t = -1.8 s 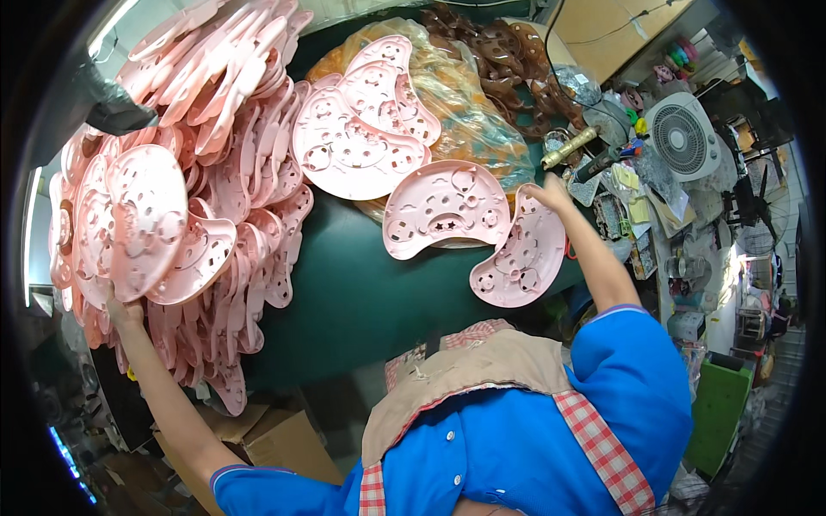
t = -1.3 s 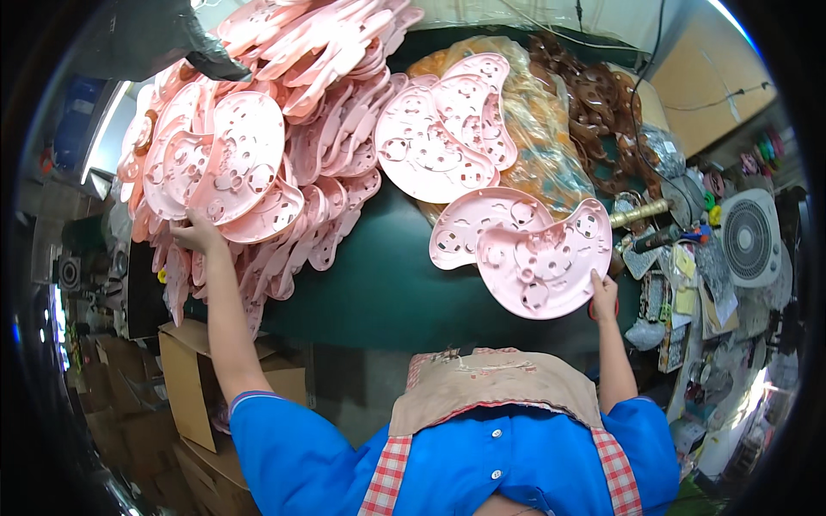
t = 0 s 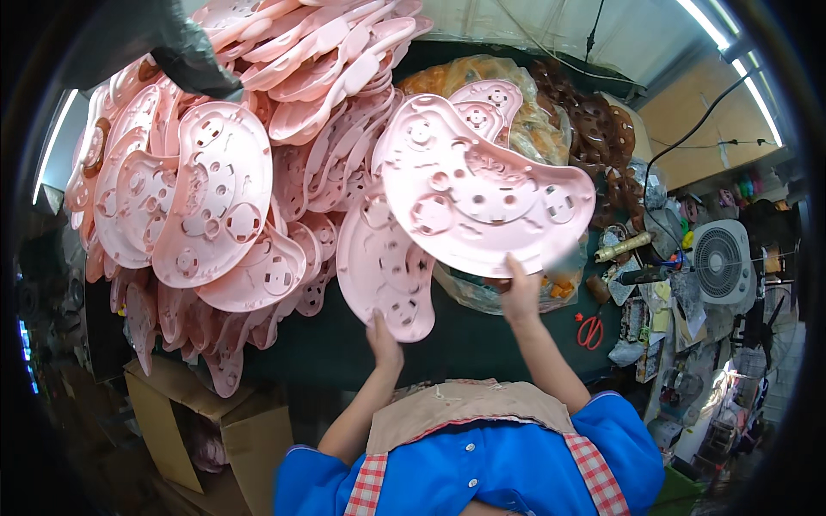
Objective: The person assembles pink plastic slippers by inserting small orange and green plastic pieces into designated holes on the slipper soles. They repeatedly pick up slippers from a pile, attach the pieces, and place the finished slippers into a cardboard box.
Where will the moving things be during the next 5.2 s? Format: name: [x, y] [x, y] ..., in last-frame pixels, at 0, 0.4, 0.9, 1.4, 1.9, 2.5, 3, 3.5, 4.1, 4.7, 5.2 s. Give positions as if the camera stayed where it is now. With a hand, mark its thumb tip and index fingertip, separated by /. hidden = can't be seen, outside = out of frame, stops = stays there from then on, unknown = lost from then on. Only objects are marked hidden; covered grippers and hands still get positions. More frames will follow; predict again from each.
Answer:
pink crescent plastic shell: [480, 200] [469, 154] [508, 165] [318, 203] [319, 151] [399, 155] hidden hidden hidden hidden hidden
pink crescent plastic shell: [381, 264] [417, 190] [436, 193] [300, 174] [304, 123] [333, 144] [401, 143] [278, 140] [320, 134] hidden hidden
pink crescent plastic shell: [467, 121] [467, 121] [524, 154] [338, 216] [341, 176] [386, 191] hidden hidden hidden hidden hidden
pink crescent plastic shell: [492, 103] [492, 103] [542, 138] [383, 157] [391, 176] [400, 210] hidden hidden hidden hidden hidden
left hand: [374, 309]/[380, 298] [415, 239]/[401, 230] [392, 228]/[399, 220] [279, 336]/[301, 313] [205, 275]/[205, 272] [230, 269]/[220, 264] [339, 285]/[312, 269] [376, 331]/[353, 313] [278, 408]/[275, 397] [277, 481]/[277, 474] outside
right hand: [508, 255]/[503, 247] [520, 186]/[524, 179] [527, 225]/[520, 214] [337, 217]/[341, 203] [319, 160]/[323, 176] [321, 199]/[310, 208] [470, 140]/[471, 125] [322, 122]/[360, 103] [424, 125]/[418, 120] [261, 381]/[256, 364] [218, 401]/[231, 396]

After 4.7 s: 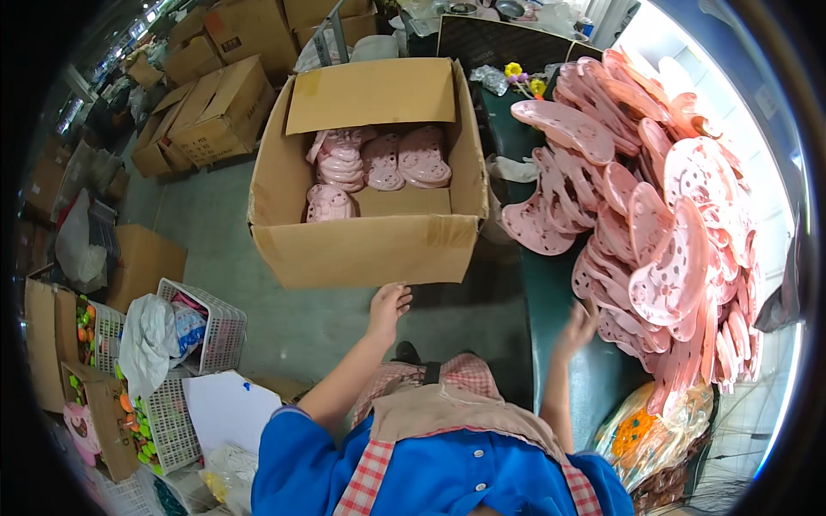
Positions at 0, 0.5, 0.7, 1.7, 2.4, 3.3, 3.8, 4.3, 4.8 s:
pink bear-face plastic panel: [330, 204] [330, 204] [330, 204] [317, 209] [382, 238] [397, 312] [394, 302] [369, 311] [545, 422]
pink bear-face plastic panel: hidden hidden hidden hidden hidden hidden hidden [305, 226] [552, 381]
left hand: [397, 287]/[403, 284] [287, 259]/[289, 258] [284, 228]/[281, 229] [322, 219]/[321, 220] [366, 250]/[368, 229] [342, 314]/[379, 311] [347, 308]/[365, 303] [309, 294]/[325, 293] [551, 403]/[557, 400]
right hand: [579, 306]/[587, 298] [419, 179]/[420, 194] [364, 219]/[371, 232] [311, 210]/[335, 193] [445, 245]/[460, 216] [462, 336]/[471, 307] [431, 332]/[450, 307] [435, 315]/[414, 302] [546, 433]/[562, 429]

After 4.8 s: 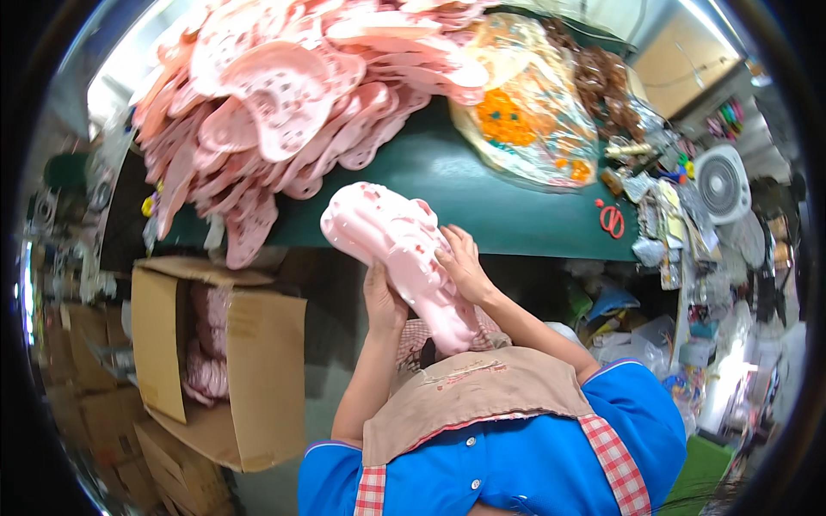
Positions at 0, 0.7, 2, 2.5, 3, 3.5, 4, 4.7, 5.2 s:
pink bear-face plastic panel: [407, 262] [533, 205] [533, 204] [539, 201] [538, 206] [542, 201] [534, 206] [534, 216] outside
pink bear-face plastic panel: [368, 245] [393, 225] [401, 208] stops
brown curved plastic piece: hidden hidden hidden hidden hidden [565, 235] [534, 210] [532, 217] hidden
small orange plastic button: hidden hidden [558, 198] [558, 198] [558, 198] [558, 198] [556, 206] [551, 217] hidden
left hand: [374, 259]/[388, 242] [370, 227]/[356, 226] [527, 215]/[531, 205] [529, 220]/[529, 190] [535, 222]/[542, 211] [542, 243]/[551, 216] [523, 221]/[517, 201] [498, 205]/[487, 197] [397, 234]/[405, 207]
right hand: [429, 258]/[447, 226] [537, 234]/[531, 208] [525, 158]/[532, 159] [532, 209]/[542, 203] [606, 149]/[607, 137] [558, 232]/[547, 232] [544, 214]/[549, 202] [572, 222]/[575, 227] [514, 23]/[514, 11]

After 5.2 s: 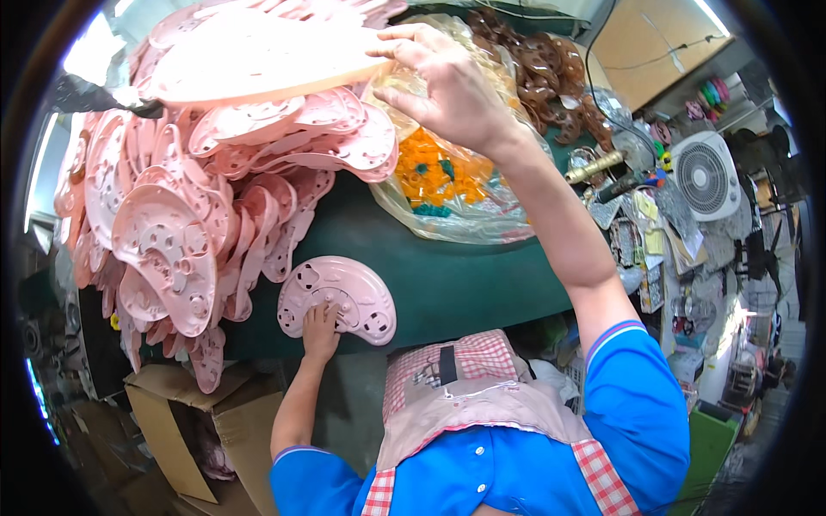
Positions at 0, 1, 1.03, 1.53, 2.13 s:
pink bear-face plastic panel: [265, 58] [240, 106] stops
pink bear-face plastic panel: [337, 298] [467, 284] stops
small green plastic button: hidden [491, 223] [491, 223] [469, 265] [457, 273]
left hand: [341, 333]/[341, 307] [433, 213]/[437, 206] [432, 215]/[435, 208] [458, 285]/[456, 272] [462, 288]/[454, 276]
right hand: [394, 86]/[392, 61] [488, 227]/[487, 213] [488, 227]/[488, 213] [478, 265]/[475, 255] [474, 241]/[471, 230]

